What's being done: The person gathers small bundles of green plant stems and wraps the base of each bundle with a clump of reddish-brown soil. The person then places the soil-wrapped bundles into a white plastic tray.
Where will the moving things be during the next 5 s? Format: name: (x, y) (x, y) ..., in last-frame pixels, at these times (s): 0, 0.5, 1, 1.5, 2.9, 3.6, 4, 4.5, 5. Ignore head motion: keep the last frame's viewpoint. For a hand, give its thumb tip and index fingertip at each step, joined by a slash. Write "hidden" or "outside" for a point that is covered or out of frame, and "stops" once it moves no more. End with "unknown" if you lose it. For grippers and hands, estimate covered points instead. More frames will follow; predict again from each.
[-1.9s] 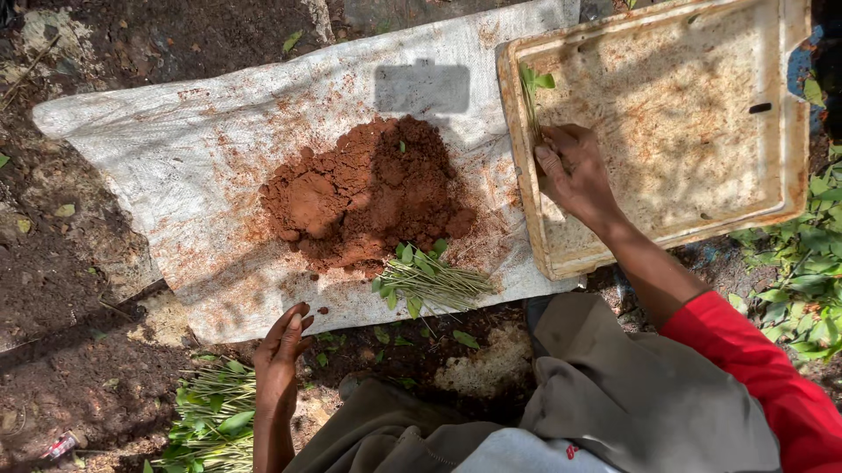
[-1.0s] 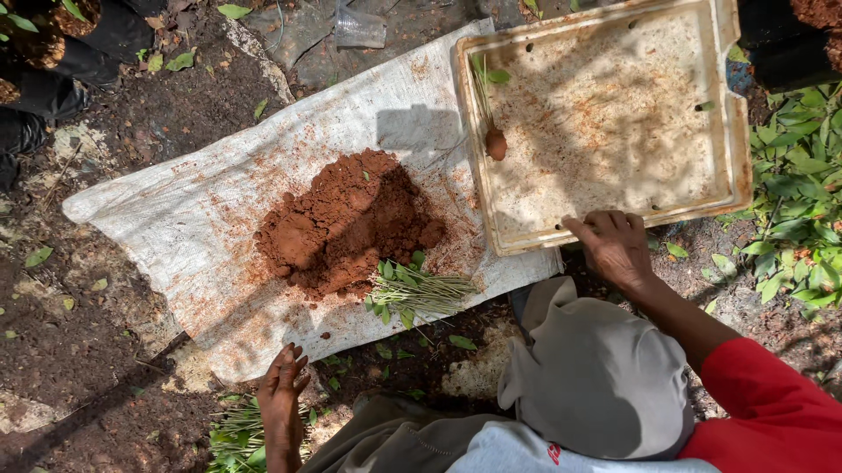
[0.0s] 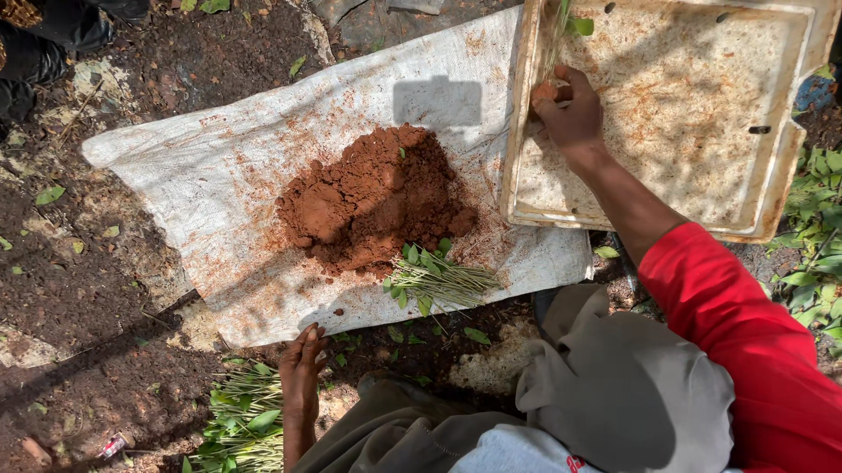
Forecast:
stem bundle with soil ball: (553, 55) (523, 66) (491, 106) stops
stem bundle with soil ball: hidden hidden hidden hidden (452, 261) (452, 260) (447, 265) (408, 242) (315, 303)
left hand: (314, 334)/(316, 325) (312, 331)/(314, 323) (334, 318)/(342, 304) (402, 316)/(410, 301) (449, 301)/(457, 288) (457, 299)/(466, 287) (451, 296)/(461, 282) (406, 300)/(417, 270) (325, 290)/(341, 275)
right hand: (542, 99)/(557, 68) (537, 97)/(542, 71) (428, 252)/(431, 231) (436, 300)/(456, 270) (473, 266)/(472, 261) (476, 266)/(478, 261) (467, 268)/(475, 267) (431, 265)/(440, 264) (332, 325)/(330, 309)

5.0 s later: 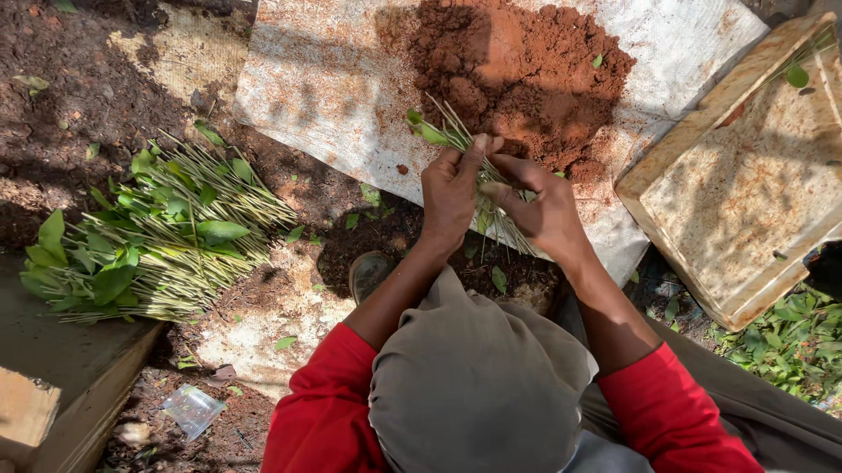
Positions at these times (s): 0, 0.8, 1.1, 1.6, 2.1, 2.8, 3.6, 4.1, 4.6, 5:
stem bundle with soil ball: (460, 142) (425, 132) (402, 136) (369, 125) (373, 120) (382, 123) (396, 125) (396, 118) (422, 110) (463, 93)
left hand: (483, 137)/(494, 136) (431, 152)/(444, 128) (419, 153)/(435, 138) (395, 145)/(406, 146) (396, 129)/(413, 135) (405, 135)/(420, 136) (417, 136)/(427, 135) (411, 130)/(419, 124) (406, 134)/(410, 120) (410, 125)/(408, 99)
right hand: (487, 180)/(489, 161) (455, 169)/(448, 163) (435, 173)/(430, 185) (465, 107)/(463, 85) (435, 133)/(438, 107) (415, 142)/(404, 126) (412, 166)/(416, 125) (418, 157)/(417, 125) (427, 151)/(423, 133) (462, 100)/(423, 104)

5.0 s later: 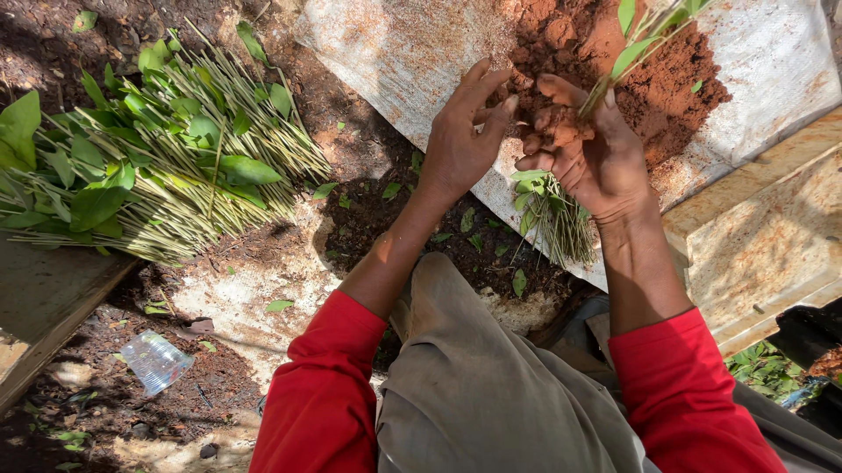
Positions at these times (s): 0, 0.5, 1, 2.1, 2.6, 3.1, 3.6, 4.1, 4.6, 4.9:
stem bundle with soil ball: (601, 89) (597, 69) (603, 73) (647, 70) (607, 75) (498, 93) (522, 90) (578, 91) outside outside
left hand: (510, 105)/(510, 72) (497, 122)/(499, 90) (489, 141)/(494, 111) (515, 152)/(524, 125) (522, 139)/(533, 114) (531, 98)/(526, 90) (537, 89)/(526, 59) (500, 93)/(523, 92) (561, 163)/(529, 142) (580, 173)/(552, 159)
right hand: (606, 99)/(537, 86) (594, 72)/(548, 67) (581, 82)/(556, 88) (625, 86)/(610, 128) (599, 107)/(579, 117) (610, 125)/(561, 80) (518, 129)/(508, 105) (609, 125)/(592, 122) outside outside

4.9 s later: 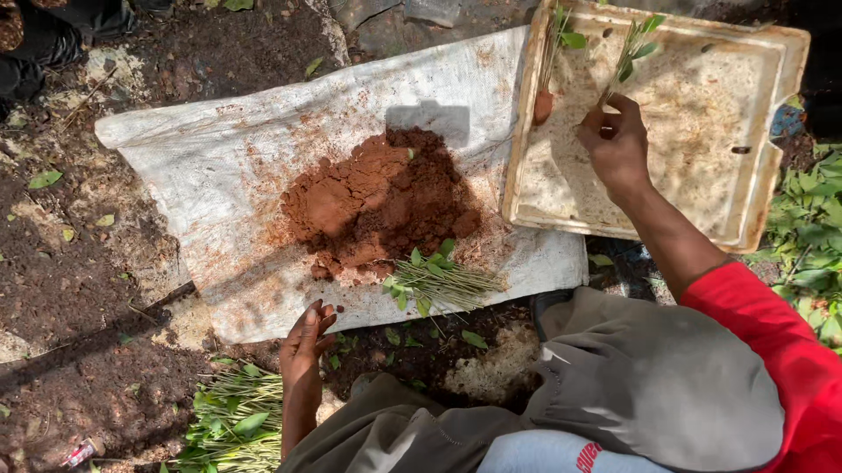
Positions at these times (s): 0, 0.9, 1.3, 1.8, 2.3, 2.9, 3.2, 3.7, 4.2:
stem bundle with soil ball: (618, 79) (503, 137) stops
left hand: (314, 316)/(325, 304) (376, 326)/(386, 311) (396, 320)/(403, 305) (431, 325)/(443, 309) (445, 318)/(453, 305) (449, 313)/(457, 300) (446, 312)/(456, 305) (450, 313)/(458, 303) (455, 299)/(467, 293)
right hand: (584, 116)/(606, 98) (531, 184)/(522, 163) (446, 296)/(456, 265) (464, 291)/(473, 274) (467, 288)/(471, 274) (470, 278)/(474, 273) (471, 281)/(476, 275) (470, 285)/(467, 281) (474, 268)/(482, 264)

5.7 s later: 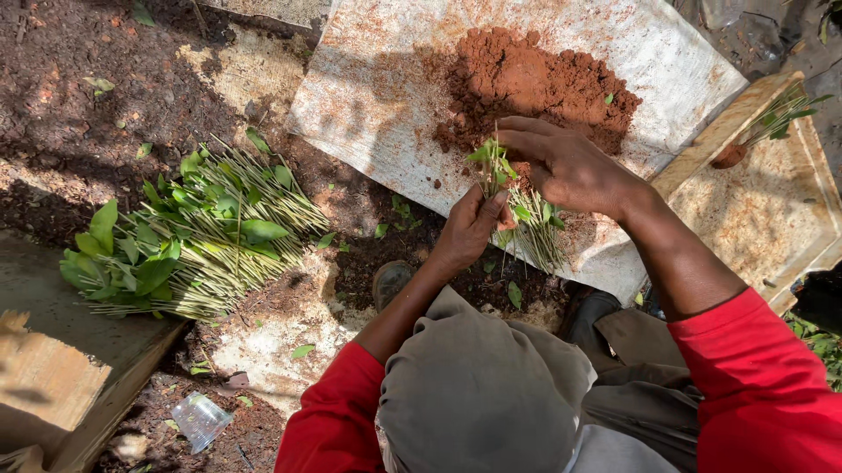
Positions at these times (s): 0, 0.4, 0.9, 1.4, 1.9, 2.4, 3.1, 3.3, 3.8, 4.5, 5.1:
stem bundle with soil ball: (495, 177) (491, 190) (445, 162) (445, 156) (406, 149) (397, 155) (410, 135) (418, 138) (428, 142) (423, 143) (392, 139)
left hand: (501, 197)/(511, 192) (484, 207)/(496, 206) (455, 160)/(465, 147) (458, 163)/(465, 144) (418, 162)/(429, 152) (412, 169)/(419, 160) (422, 146)/(434, 132) (426, 148)/(437, 135) (446, 153)/(451, 142) (437, 151)/(444, 143) (413, 137)/(434, 158)
right hand: (516, 165)/(492, 136) (539, 145)/(502, 95) (547, 176)/(507, 167) (468, 195)/(466, 186) (455, 160)/(448, 146) (445, 127)/(447, 122) (449, 145)/(446, 119) (451, 156)/(442, 131) (451, 162)/(449, 145) (451, 177)/(443, 152) (473, 142)/(490, 104)

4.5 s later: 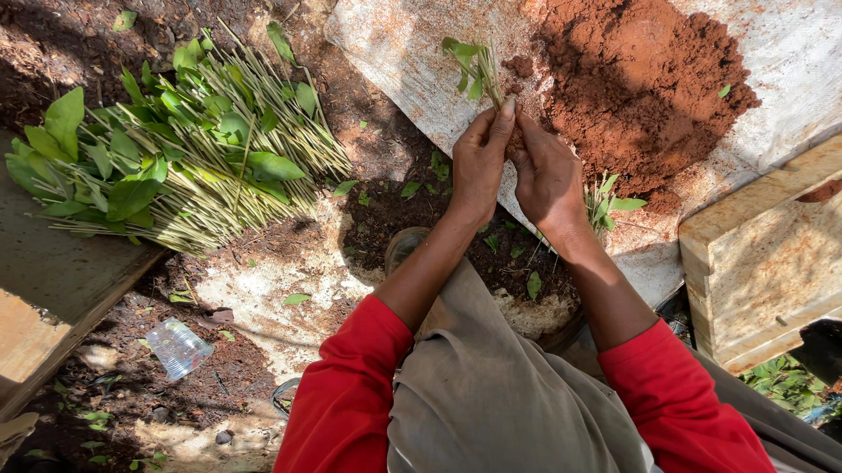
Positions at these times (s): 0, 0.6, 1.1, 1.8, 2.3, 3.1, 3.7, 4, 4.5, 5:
stem bundle with soil ball: (493, 95) (463, 84) (544, 92) (585, 90) (607, 90) (574, 100) (678, 54) outside outside outside
left hand: (509, 109)/(516, 99) (492, 89)/(509, 121) (455, 103)/(484, 72) (483, 121)/(499, 97) (490, 109)/(508, 81) (493, 106)/(517, 77) (502, 120)/(520, 99) (539, 140)/(534, 117) (591, 171)/(569, 150) (618, 179)/(584, 164)
right hand: (517, 148)/(516, 113) (581, 121)/(609, 69) (528, 125)/(527, 115) (570, 110)/(557, 109) (593, 111)/(572, 116) (568, 127)/(551, 127) (663, 95)/(636, 72) outside outside outside

